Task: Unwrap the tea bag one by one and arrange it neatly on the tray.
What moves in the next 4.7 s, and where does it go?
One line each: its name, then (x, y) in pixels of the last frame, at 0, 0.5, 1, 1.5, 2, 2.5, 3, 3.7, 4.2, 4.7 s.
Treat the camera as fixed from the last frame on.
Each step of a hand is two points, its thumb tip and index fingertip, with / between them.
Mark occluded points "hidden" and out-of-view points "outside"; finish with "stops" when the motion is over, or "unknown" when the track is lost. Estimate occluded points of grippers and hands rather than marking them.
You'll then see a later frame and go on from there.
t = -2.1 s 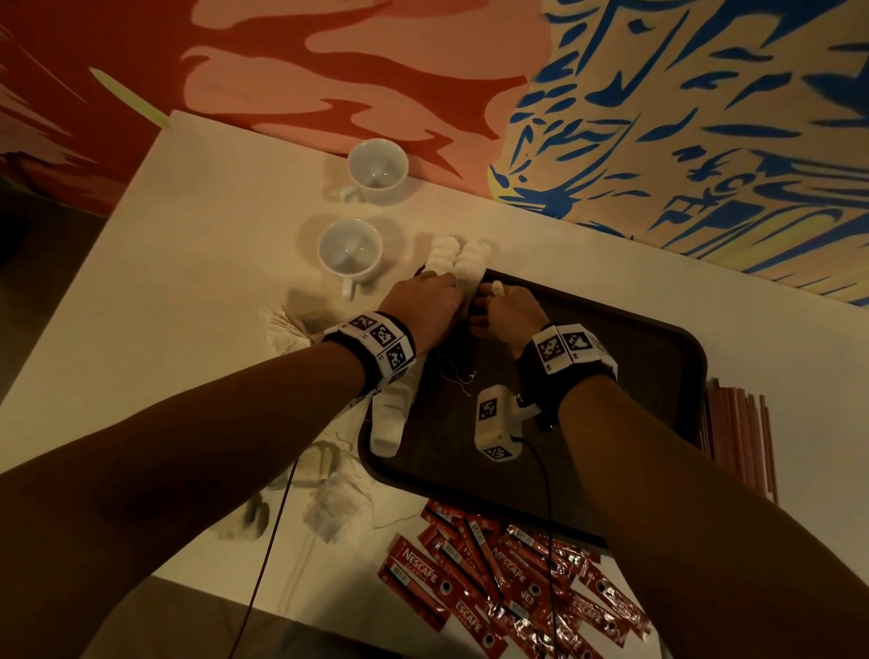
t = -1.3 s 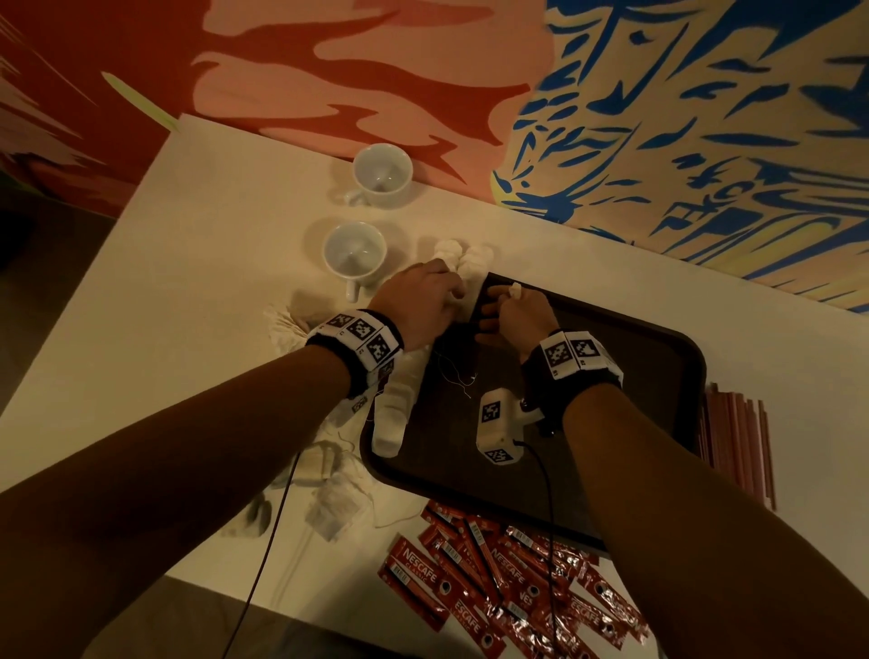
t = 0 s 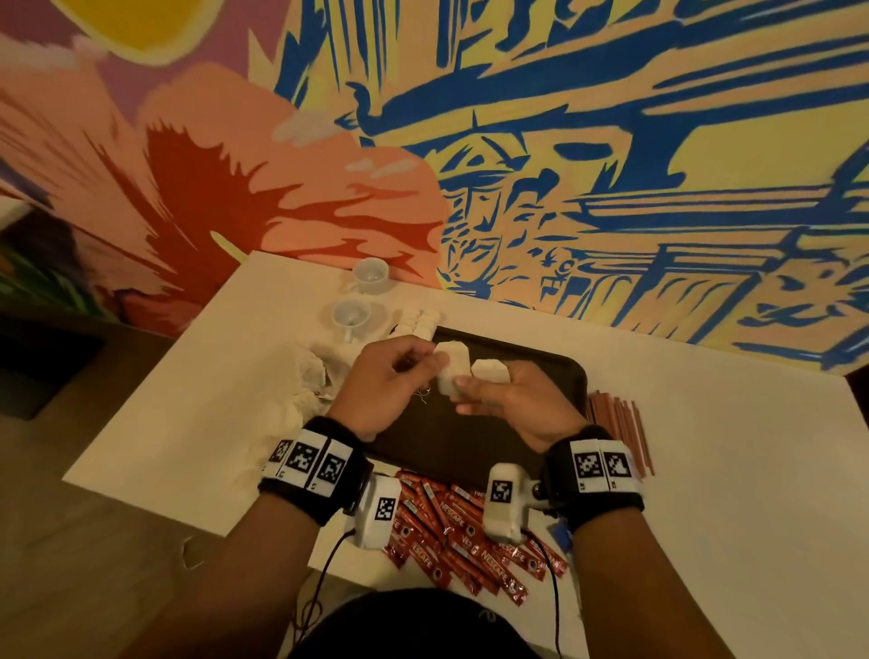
white tea bag: (452, 365) (470, 394) (450, 397) (389, 343) (370, 313) (412, 345) (419, 347) hidden hidden hidden
white tea bag: (490, 372) (519, 387) (498, 396) (471, 378) (447, 363) (451, 367) (425, 369) (418, 360) stops
left hand: (442, 355)/(442, 359) (463, 400)/(458, 395) (454, 421)/(441, 426) (393, 354)/(395, 350) (379, 318)/(364, 329) (409, 343)/(412, 348) (413, 341)/(421, 343) (406, 340)/(411, 338) (409, 363)/(412, 353) (408, 357)/(410, 349)
right hand: (458, 381)/(449, 376) (480, 385)/(478, 385) (462, 390)/(458, 397) (470, 367)/(451, 362) (446, 369)/(448, 356) (443, 372)/(443, 372) (435, 379)/(432, 362) (425, 371)/(429, 356) (428, 363)/(429, 354) (429, 363)/(425, 350)

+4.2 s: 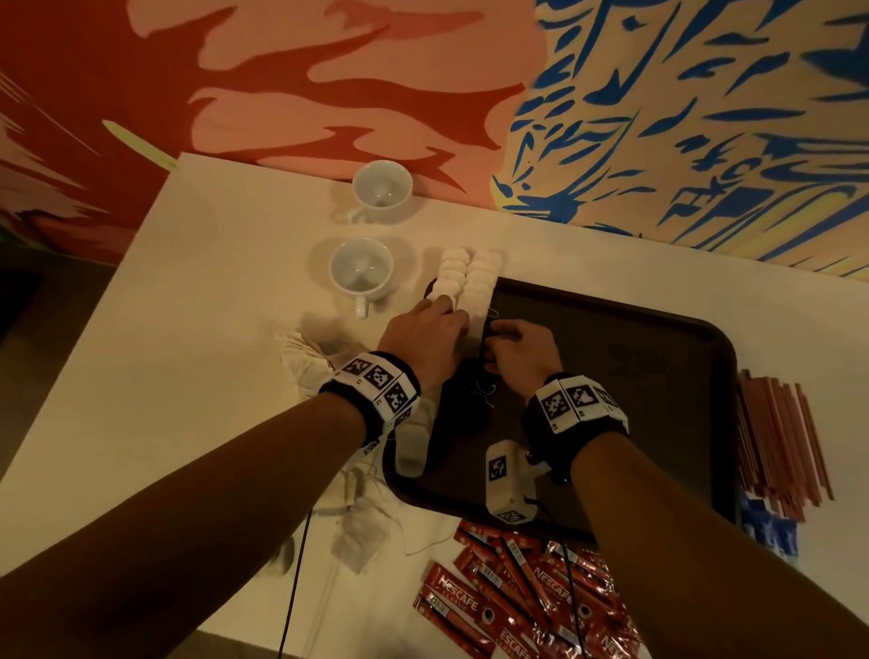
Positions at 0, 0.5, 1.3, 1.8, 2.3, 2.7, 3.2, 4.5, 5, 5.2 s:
bunch of white tea bags: hidden hidden (310, 441) (310, 441) (308, 435) (288, 428) (262, 424) (422, 474) (703, 656) outside
white tea bag: hidden hidden hidden hidden hidden hidden hidden (220, 439) (622, 554) (717, 575)
left hand: (462, 346)/(464, 329) (459, 338)/(461, 321) (238, 498)/(245, 485) (240, 564)/(224, 507) (292, 449)/(290, 430) (269, 450)/(267, 434) (261, 484)/(251, 425) (224, 482)/(251, 462) (627, 601)/(620, 544) (716, 642)/(678, 560)
right hand: (488, 340)/(486, 322) (491, 341)/(480, 316) (486, 470)/(473, 453) (311, 515)/(340, 457) (308, 434)/(322, 409) (291, 428)/(316, 413) (270, 408)/(284, 404) (429, 435)/(393, 439) (692, 481)/(581, 535) (713, 585)/(664, 540)

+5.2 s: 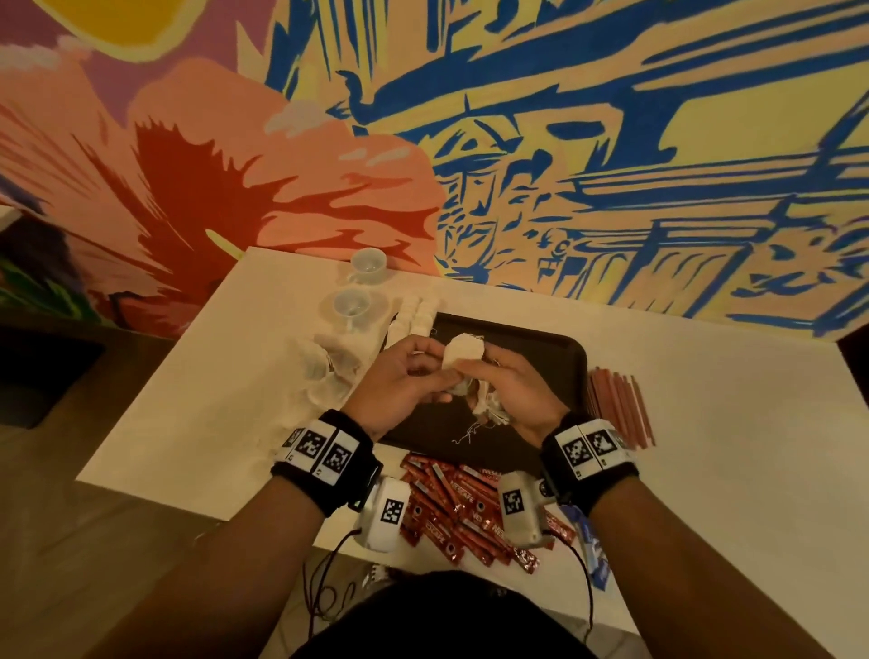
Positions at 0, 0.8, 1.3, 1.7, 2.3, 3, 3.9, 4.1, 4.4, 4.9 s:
bunch of white tea bags: (489, 402) (531, 403) (456, 371) (454, 342) (467, 370) (458, 377) (467, 353) (481, 354) (524, 372) (549, 392)
white tea bag: (462, 359) (444, 379) (423, 349) (406, 313) (413, 354) (416, 348) hidden hidden hidden hidden
white tea bag: hidden hidden hidden hidden hidden hidden hidden (464, 335) (479, 340) (480, 361)
left hand: (457, 376)/(450, 357) (437, 368)/(431, 370) (420, 336)/(423, 340) (405, 296)/(408, 300) (414, 349)/(416, 353) (412, 332)/(424, 325) (440, 335)/(443, 326) (467, 354)/(463, 339) (472, 357)/(474, 345) (472, 368)/(473, 369)
right hand: (458, 361)/(447, 353) (511, 359)/(507, 374) (414, 363)/(422, 371) (422, 319)/(425, 331) (448, 347)/(450, 355) (445, 347)/(444, 361) (464, 310)/(452, 331) (470, 299)/(456, 324) (488, 324)/(482, 335) (503, 387)/(501, 392)

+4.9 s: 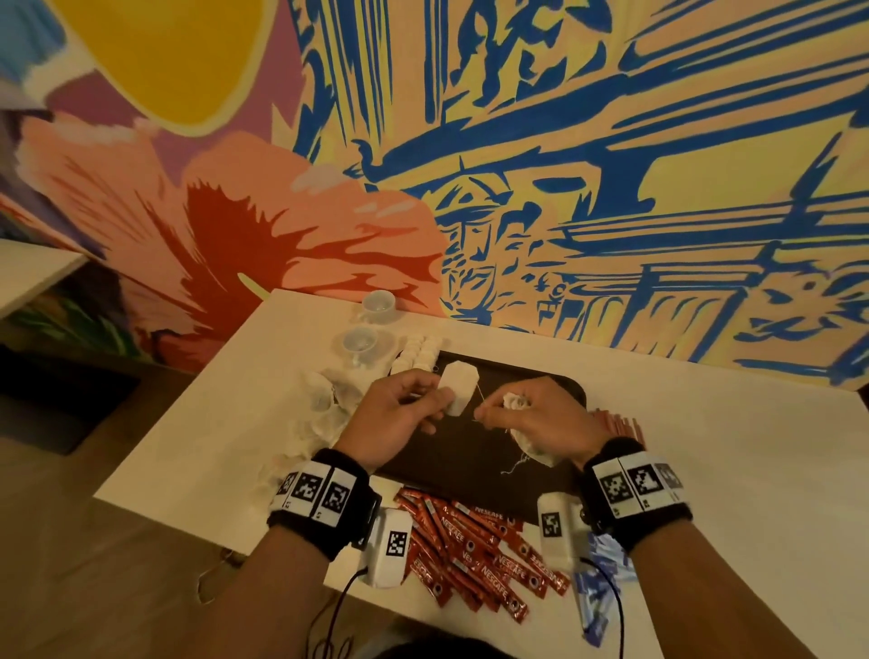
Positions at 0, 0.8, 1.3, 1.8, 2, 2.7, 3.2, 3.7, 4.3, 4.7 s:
bunch of white tea bags: (521, 419) (478, 399) (441, 373) (462, 379) (467, 391) (458, 405) (453, 402) (453, 394) (473, 391) (487, 402)
white tea bag: (456, 387) (437, 370) (396, 361) (389, 336) (392, 342) (414, 388) hidden hidden hidden hidden
left hand: (448, 393)/(449, 394) (434, 380)/(430, 383) (405, 363)/(407, 364) (390, 333)/(394, 333) (390, 341)/(396, 339) (409, 383)/(420, 384) (421, 384)/(418, 383) (426, 384)/(428, 378) (466, 377)/(464, 386) (476, 391)/(474, 396)
right hand: (478, 413)/(477, 419) (431, 397)/(432, 386) (397, 380)/(406, 379) (425, 356)/(434, 369) (445, 350)/(450, 378) (452, 365)/(457, 395) (449, 360)/(453, 391) (457, 345)/(454, 384) (490, 328)/(466, 361) (488, 367)/(470, 385)

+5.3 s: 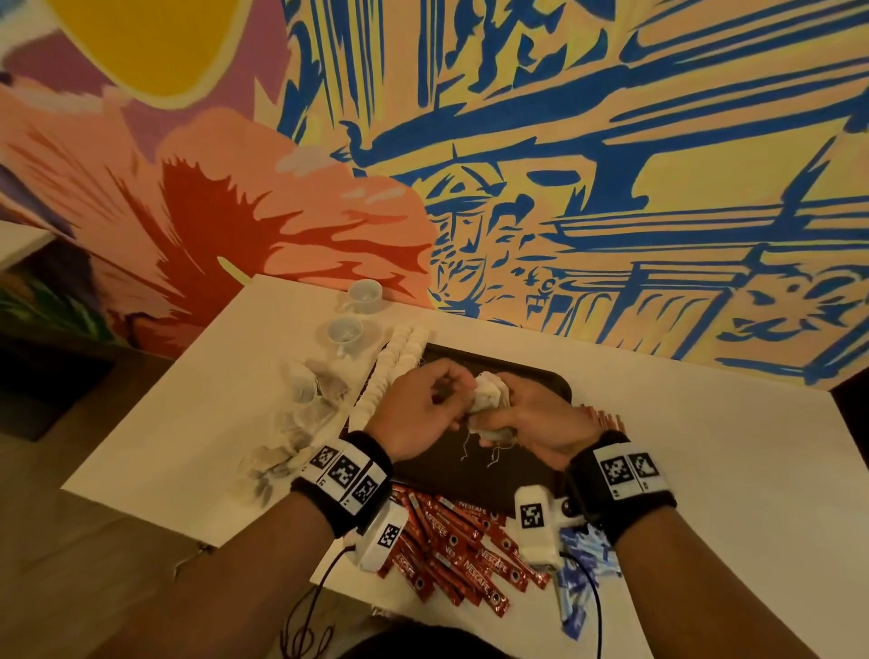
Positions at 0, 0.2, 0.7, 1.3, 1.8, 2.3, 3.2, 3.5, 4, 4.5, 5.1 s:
bunch of white tea bags: (489, 404) (488, 395) (471, 376) (484, 347) (485, 331) (503, 326) (489, 369) (470, 361) (447, 347) (451, 372) (429, 368)
white tea bag: hidden hidden hidden (429, 334) (446, 335) (446, 330) (445, 382) (426, 350) (403, 329) (388, 361) (384, 369)
left hand: (469, 391)/(472, 384) (474, 398)/(476, 374) (456, 393)/(469, 364) (427, 345)/(428, 331) (438, 338)/(437, 321) (448, 344)/(445, 346) (440, 378)/(446, 370) (427, 358)/(423, 363) (393, 313)/(394, 318) (393, 354)/(396, 351) (414, 403)/(418, 405)
right hand: (470, 425)/(468, 392) (471, 425)/(467, 384) (455, 403)/(444, 360) (448, 332)/(449, 334) (447, 316)/(453, 326) (467, 301)/(471, 318) (450, 358)/(452, 362) (427, 364)/(439, 362) (415, 347)/(425, 353) (430, 355)/(428, 376) (405, 364)/(413, 385)

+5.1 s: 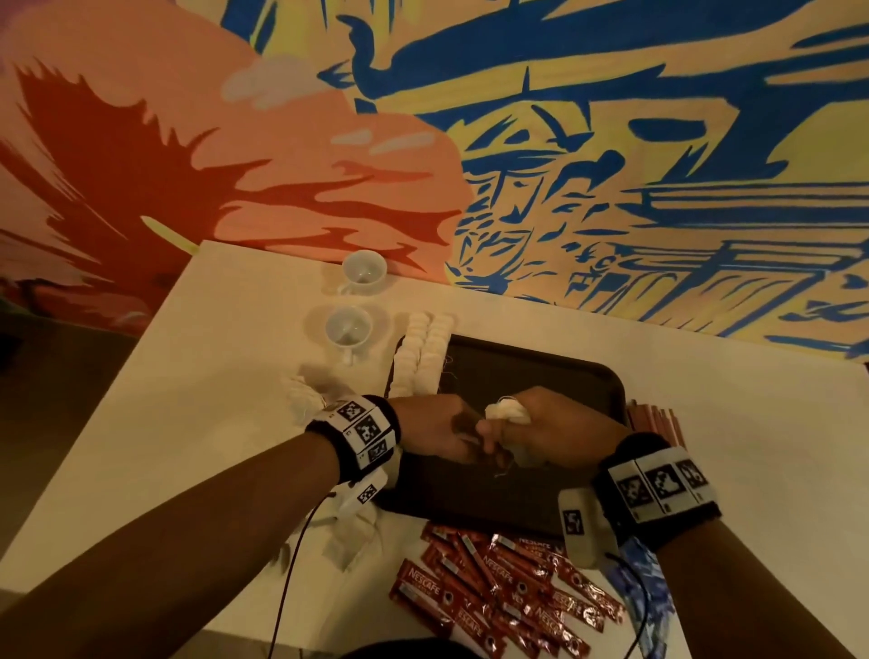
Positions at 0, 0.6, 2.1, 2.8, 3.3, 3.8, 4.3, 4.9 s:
bunch of white tea bags: (511, 421) (554, 421) (521, 428) (519, 438) (523, 447) (528, 454) (586, 452) (686, 484)
white tea bag: hidden hidden hidden hidden hidden hidden (556, 454) (624, 485)
left hand: (483, 457)/(484, 454) (460, 403)/(431, 421) (434, 425)/(429, 420) (419, 382)/(422, 373) (427, 386)/(421, 372) (434, 401)/(430, 384) (527, 454)/(523, 435) (610, 524)/(613, 495)
right hand: (479, 418)/(488, 443) (523, 414)/(533, 427) (509, 400)/(492, 418) (508, 409)/(490, 428) (509, 417)/(493, 435) (528, 443)/(501, 437) (563, 443)/(554, 427) (655, 471)/(626, 468)

